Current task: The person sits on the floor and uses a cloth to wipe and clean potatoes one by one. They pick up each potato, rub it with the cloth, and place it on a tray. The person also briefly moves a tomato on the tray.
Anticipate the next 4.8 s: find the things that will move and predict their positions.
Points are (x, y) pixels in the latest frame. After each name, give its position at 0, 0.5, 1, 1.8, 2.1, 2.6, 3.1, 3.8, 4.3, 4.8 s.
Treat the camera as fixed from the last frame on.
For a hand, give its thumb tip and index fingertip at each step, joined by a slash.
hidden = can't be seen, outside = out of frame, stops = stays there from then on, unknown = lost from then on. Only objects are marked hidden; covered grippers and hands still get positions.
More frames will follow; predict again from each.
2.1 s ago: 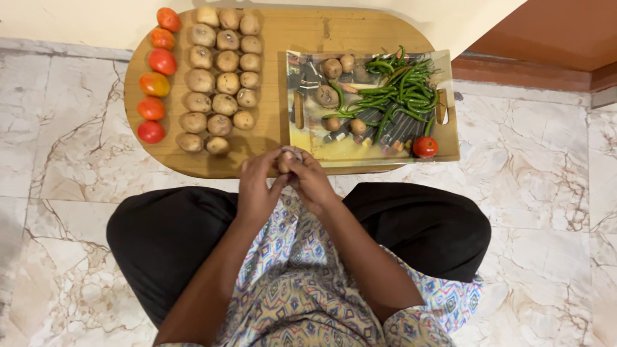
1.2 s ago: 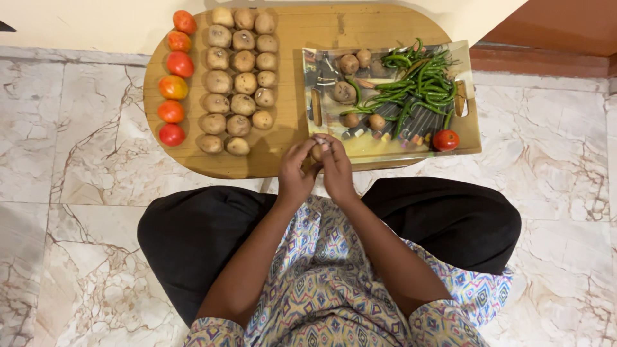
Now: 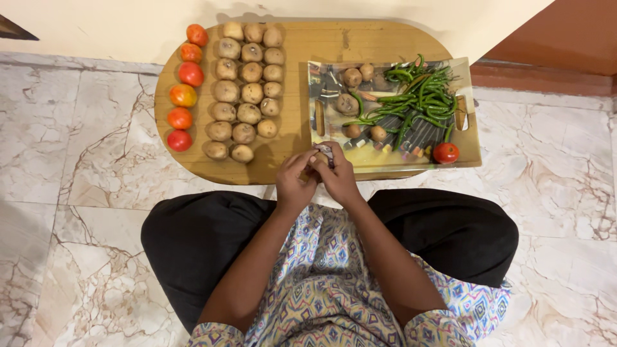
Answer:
small brown potato: (319, 161) (318, 158) (330, 163) (328, 163) (325, 160) (322, 162) (324, 162) (329, 162) (331, 162) (336, 171)
small purple patterned cloth: (325, 151) (321, 150) (334, 155) (332, 155) (333, 154) (328, 158) (336, 173) (335, 172) (336, 155) (327, 154)
left hand: (317, 169)/(316, 149) (318, 168)/(315, 149) (325, 178)/(324, 155) (324, 175)/(326, 152) (319, 174)/(321, 149) (316, 175)/(319, 153) (329, 175)/(323, 149) (334, 168)/(327, 155) (334, 172)/(329, 148) (339, 180)/(334, 162)
right hand: (314, 158)/(317, 147) (314, 160)/(320, 139) (323, 167)/(330, 151) (321, 167)/(329, 150) (321, 163)/(320, 151) (317, 168)/(323, 150) (333, 148)/(325, 146) (336, 143)/(318, 147) (338, 146)/(332, 144) (340, 148)/(325, 146)

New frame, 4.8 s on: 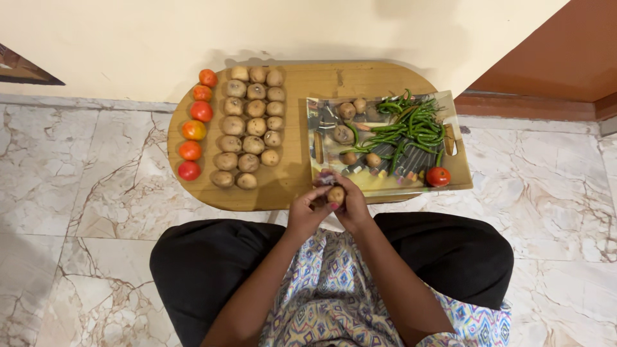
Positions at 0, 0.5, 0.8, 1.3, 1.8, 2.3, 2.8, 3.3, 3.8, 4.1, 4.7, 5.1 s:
small brown potato: (335, 196) (321, 183) (319, 181) (330, 189) (324, 183) (322, 184) (321, 183) (322, 186) (323, 187) (333, 192) (322, 186) (331, 191)
small purple patterned cloth: (327, 180) (329, 196) (328, 194) (326, 177) (330, 175) (330, 192) (330, 186) (330, 176) stops
left hand: (338, 205)/(333, 187) (314, 182)/(312, 174) (325, 194)/(313, 173) (332, 196)/(326, 181) (324, 194)/(319, 171) (326, 191)/(319, 174) (324, 193)/(317, 172) (325, 193)/(319, 174) (328, 195)/(320, 178) (335, 201)/(330, 184) (326, 196)/(316, 179) (333, 201)/(329, 187)

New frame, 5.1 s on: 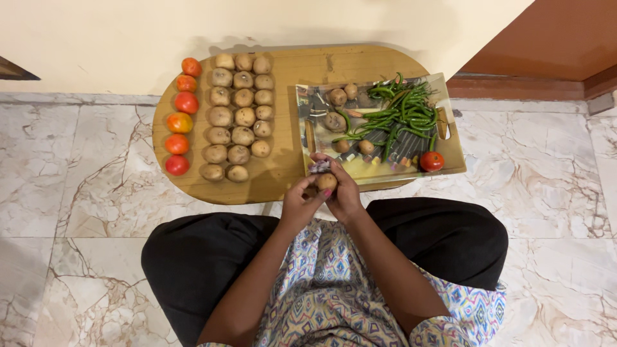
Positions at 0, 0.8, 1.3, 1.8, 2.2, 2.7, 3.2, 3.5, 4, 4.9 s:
small brown potato: (326, 182) (309, 175) (309, 174) (309, 173) (312, 174) (313, 174) (310, 171) stops
small purple patterned cloth: (321, 167) (318, 186) (315, 168) (319, 186) (322, 183) (319, 168) (319, 184) (320, 166) (321, 185) (319, 183)
left hand: (328, 192)/(324, 179) (312, 185)/(307, 165) (306, 185)/(304, 165) (314, 183)/(304, 163) (317, 183)/(307, 163) (313, 184)/(308, 162) (313, 182)/(304, 162) (313, 186)/(307, 160) (314, 181)/(304, 162) (314, 178)/(302, 160)
right hand: (334, 162)/(317, 156) (321, 166)/(309, 165) (312, 169)/(309, 163) (323, 166)/(310, 163) (327, 165)/(315, 165) (309, 172)/(309, 163) (323, 164)/(311, 161) (315, 169)/(309, 163) (324, 164)/(312, 161) (320, 166)/(311, 158)

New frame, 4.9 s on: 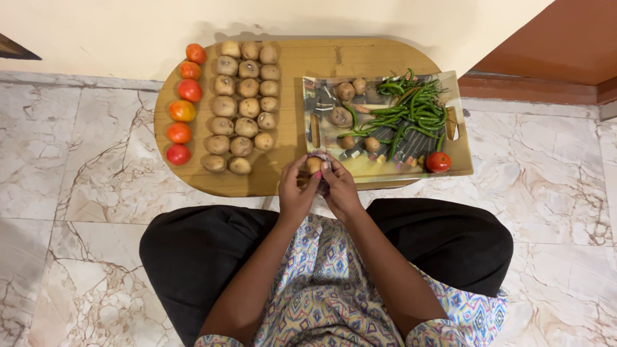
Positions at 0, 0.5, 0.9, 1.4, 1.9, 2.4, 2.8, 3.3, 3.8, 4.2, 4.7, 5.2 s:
small purple patterned cloth: (323, 180) (322, 167) (314, 160) (315, 157) (316, 160) (314, 158) (313, 155) (321, 177) (319, 160) (323, 178) stops
left hand: (318, 175)/(307, 156) (316, 177)/(307, 158) (312, 177)/(307, 157) (310, 178)/(306, 158) (295, 168)/(308, 159) (300, 170)/(307, 166) (299, 169)/(304, 170) (306, 173)/(308, 163) (307, 172)/(304, 174) (306, 172)/(311, 165) (307, 170)/(313, 162) (310, 176)/(310, 169)
right hand: (325, 162)/(316, 154) (309, 176)/(317, 153) (311, 174)/(314, 152) (309, 182)/(300, 163) (308, 181)/(297, 168) (311, 181)/(301, 166) (317, 173)/(309, 164) (311, 173)/(314, 158) (326, 162)/(319, 155) (309, 173)/(315, 155) (306, 175)/(311, 158) (323, 165)/(317, 156)

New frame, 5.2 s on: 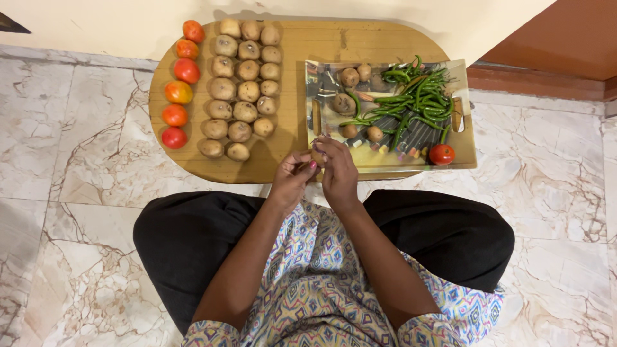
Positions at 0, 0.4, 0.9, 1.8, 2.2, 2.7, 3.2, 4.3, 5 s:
small purple patterned cloth: (323, 170) (322, 171) (327, 151) (327, 169) (324, 171) (318, 172) (323, 172) (326, 143) (327, 151)
left hand: (312, 164)/(311, 158) (315, 168)/(310, 150) (313, 165)/(315, 148) (317, 164)/(316, 148) (314, 161)/(312, 149) (306, 155)/(311, 148) (313, 161)/(310, 158) (320, 166)/(315, 154) (320, 167)/(314, 144)
right hand: (326, 154)/(320, 145) (329, 155)/(321, 145) (320, 153)/(325, 138) (334, 144)/(325, 140) (328, 148)/(322, 140) (323, 151)/(316, 138) (331, 146)/(320, 142) (324, 153)/(322, 138) (320, 154)/(319, 141)

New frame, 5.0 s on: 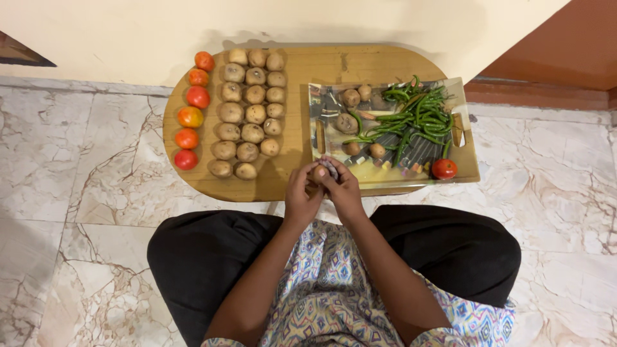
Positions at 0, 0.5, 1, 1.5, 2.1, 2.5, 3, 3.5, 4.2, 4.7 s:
small purple patterned cloth: (330, 169) (319, 174) (325, 169) (324, 167) (326, 168) (329, 168) (327, 167) (326, 185) (329, 173) (329, 163)

